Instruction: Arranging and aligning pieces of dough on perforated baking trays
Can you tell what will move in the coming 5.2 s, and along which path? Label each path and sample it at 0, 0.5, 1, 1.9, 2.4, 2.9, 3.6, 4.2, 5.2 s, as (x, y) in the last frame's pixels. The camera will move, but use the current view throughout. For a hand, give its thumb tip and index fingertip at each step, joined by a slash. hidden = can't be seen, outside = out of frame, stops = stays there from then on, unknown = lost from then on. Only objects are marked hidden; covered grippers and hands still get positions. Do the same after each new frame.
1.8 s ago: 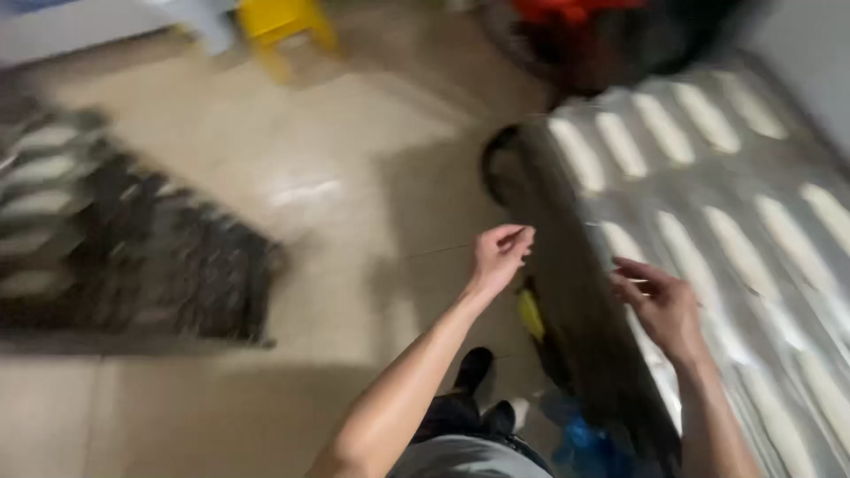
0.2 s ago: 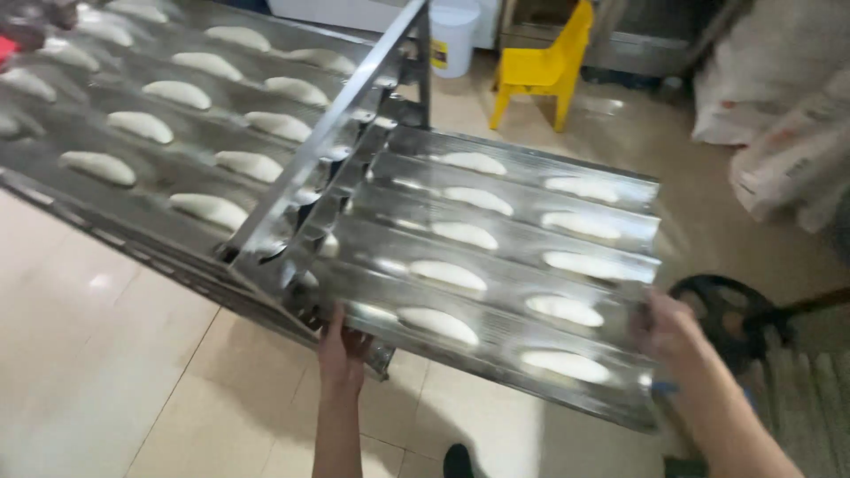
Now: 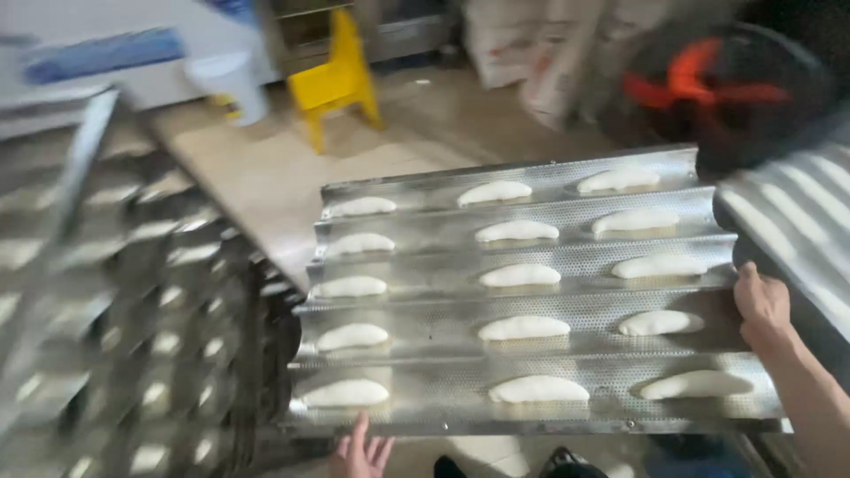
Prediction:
perforated metal baguette tray: (518, 295) outside outside outside stops
oblong dough piece: (361, 207) outside outside outside outside outside outside stops
oblong dough piece: (359, 244) (797, 198) (844, 181) (833, 192) (833, 192) (833, 192) (832, 177) outside outside
oblong dough piece: (348, 287) (730, 222) (784, 193) (795, 197) (795, 197) (795, 197) (795, 197) (795, 197) (805, 180)
oblong dough piece: (352, 337) (685, 252) (744, 212) (773, 211) stops
oblong dough piece: (345, 393) (643, 277) (711, 224) (747, 213) stops
oblong dough piece: (494, 194) outside outside outside stops
oblong dough piece: (517, 232) outside outside outside stops
oblong dough piece: (519, 276) outside outside outside stops
oblong dough piece: (523, 328) outside outside outside outside stops
oblong dough piece: (538, 390) outside outside outside stops
oblong dough piece: (619, 181) outside outside outside stops
oblong dough piece: (635, 220) outside outside outside stops
oblong dough piece: (659, 267) outside outside outside stops
oblong dough piece: (660, 323) outside outside outside outside stops
oblong dough piece: (696, 385) outside outside hidden hidden hidden hidden hidden hidden
left hand: (380, 440)/(362, 417) (697, 285)/(676, 306) (784, 223)/(751, 247) outside outside outside outside outside outside/(843, 145)

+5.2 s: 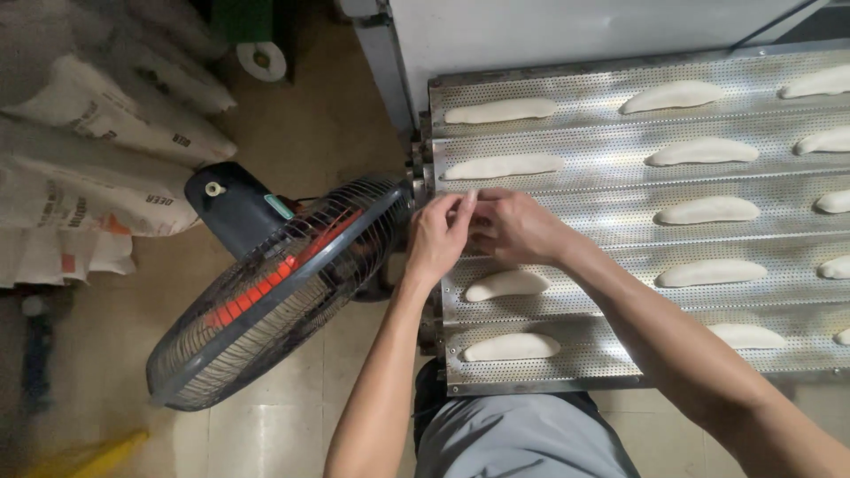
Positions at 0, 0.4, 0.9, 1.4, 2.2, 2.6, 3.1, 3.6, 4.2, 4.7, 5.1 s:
oblong dough piece: (486, 228) (494, 214) (506, 220) stops
oblong dough piece: (511, 348) (511, 348) (511, 348) (511, 348) (511, 348) (511, 348) (511, 348) (517, 357) (515, 356) (519, 353) (537, 349)
left hand: (475, 194)/(474, 208) (505, 221)/(495, 201) (482, 223)/(475, 213) (474, 252)/(472, 248) (495, 284)/(494, 265) (468, 289)/(460, 273) (465, 302)/(461, 289) (512, 361)/(511, 362) (489, 365)/(482, 344) (476, 358)/(463, 346) (532, 315)/(527, 304)
right hand: (474, 243)/(471, 229) (521, 232)/(515, 209) (568, 223)/(560, 207) (494, 296)/(484, 286) (543, 293)/(533, 266) (580, 288)/(569, 275) (560, 313)/(551, 302) (512, 388)/(501, 364) (567, 383)/(562, 358) (585, 365)/(580, 348) (669, 266)/(660, 247)

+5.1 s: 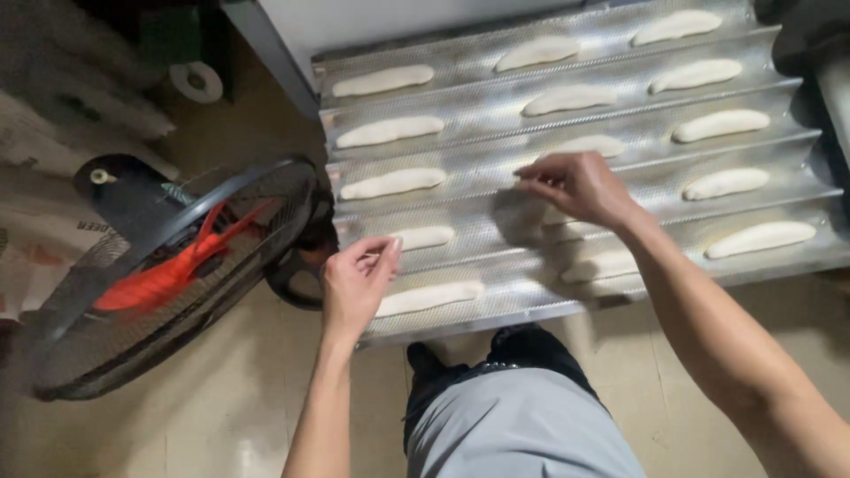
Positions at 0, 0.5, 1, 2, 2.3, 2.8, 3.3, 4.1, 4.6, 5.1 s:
oblong dough piece: (537, 53) (531, 49) (556, 14) (543, 50) stops
oblong dough piece: (568, 100) (568, 100) (568, 100) (551, 98) (567, 92) (560, 91) stops
oblong dough piece: (582, 146) (582, 146) (582, 146) (582, 146) (582, 146) (582, 146) (582, 146) (587, 120) (566, 146) (579, 148)
left hand: (398, 246)/(398, 240) (524, 9)/(513, 27) outside (544, 60)/(536, 62) (597, 66)/(574, 73) (548, 76)/(540, 75) (539, 92)/(515, 97) (590, 107)/(577, 103) (536, 149)/(522, 145) (564, 174)/(561, 174)
right hand: (522, 188)/(515, 173) (523, 59)/(512, 46) (577, 15)/outside (555, 96)/(545, 86) (604, 80)/(592, 63) (604, 74)/(594, 60) (604, 100)/(592, 88) (630, 113)/(613, 98) (628, 134)/(623, 123) (590, 210)/(577, 198)

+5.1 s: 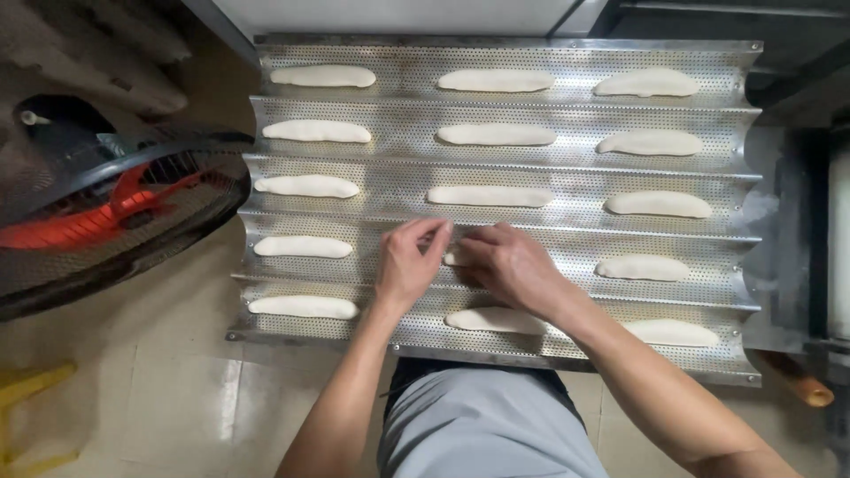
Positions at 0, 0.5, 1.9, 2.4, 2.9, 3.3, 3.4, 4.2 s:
oblong dough piece: (495, 320) (495, 320) (480, 319) (462, 318) (463, 318) (484, 318) stops
oblong dough piece: (647, 84) (647, 84) (647, 84) (647, 84) (647, 84) (647, 84) (647, 84) (657, 62)
left hand: (450, 228)/(452, 226) (484, 267)/(478, 249) (482, 339)/(477, 319) (421, 325)/(423, 308) (413, 323)/(400, 309) (500, 253)/(497, 248) (576, 200)/(568, 192) (681, 56)/(662, 46)
right hand: (474, 268)/(464, 253) (502, 279)/(496, 252) (503, 353)/(494, 321) (499, 339)/(499, 318) (513, 345)/(514, 322) (632, 240)/(624, 217) (663, 147)/(658, 124) (700, 76)/(697, 47)

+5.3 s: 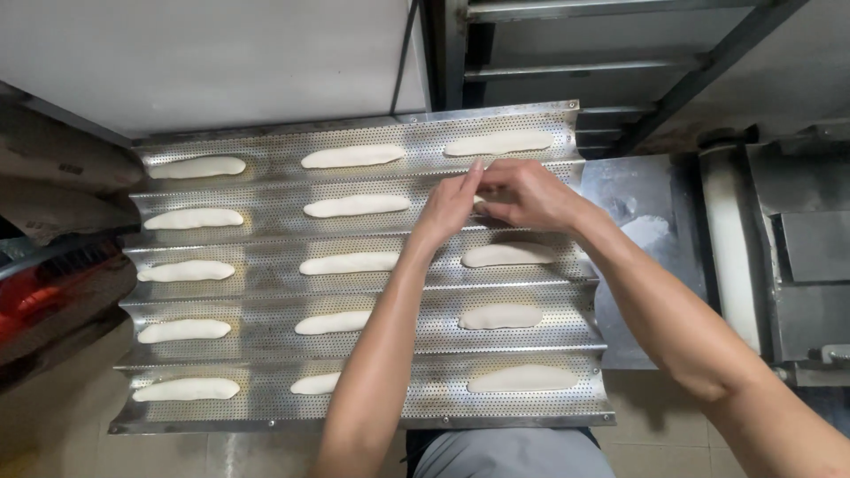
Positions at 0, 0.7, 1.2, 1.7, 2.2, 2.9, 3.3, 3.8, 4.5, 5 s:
oblong dough piece: (491, 200) (508, 194) (504, 200) stops
oblong dough piece: (501, 316) (501, 316) (501, 316) (501, 316) (501, 316) (500, 324) (496, 322) (517, 321) (518, 317) (512, 335)
left hand: (482, 163)/(489, 188) (470, 193)/(465, 184) (468, 211)/(452, 202) (505, 263)/(496, 248) (465, 257)/(463, 240) (472, 294)/(472, 287) (504, 336)/(494, 317) (488, 331)/(484, 312) (469, 325)/(466, 318) (485, 386)/(482, 372)
right hand: (480, 209)/(475, 197) (556, 194)/(555, 175) (529, 228)/(524, 214) (525, 271)/(519, 247) (551, 256)/(546, 237) (485, 332)/(479, 321) (520, 346)/(510, 318) (549, 336)/(551, 313) (568, 326)/(568, 308) (494, 410)/(488, 391)

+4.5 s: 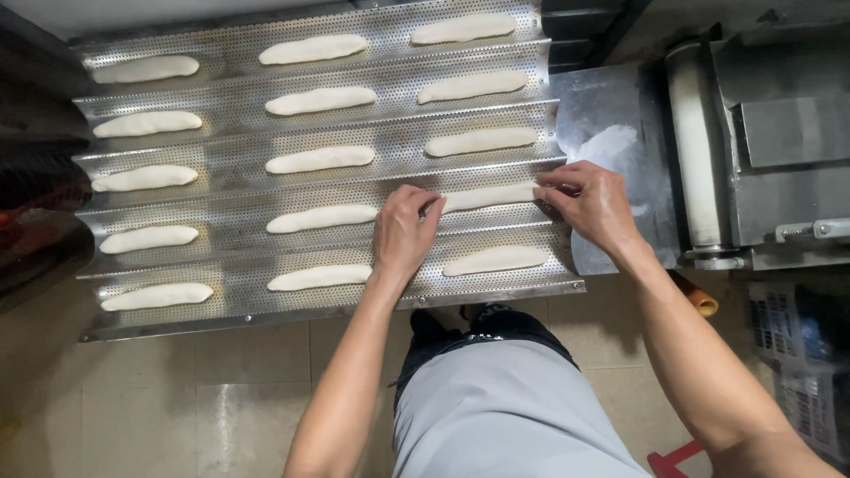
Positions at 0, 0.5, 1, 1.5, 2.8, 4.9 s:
left hand: (441, 206)/(439, 202) (457, 249)/(454, 239) (498, 267)/(488, 250) (458, 265)/(456, 252) outside outside
right hand: (537, 196)/(537, 179) (469, 282)/(461, 264) (514, 279)/(506, 252) (533, 269)/(531, 249) outside (385, 374)/(394, 363)

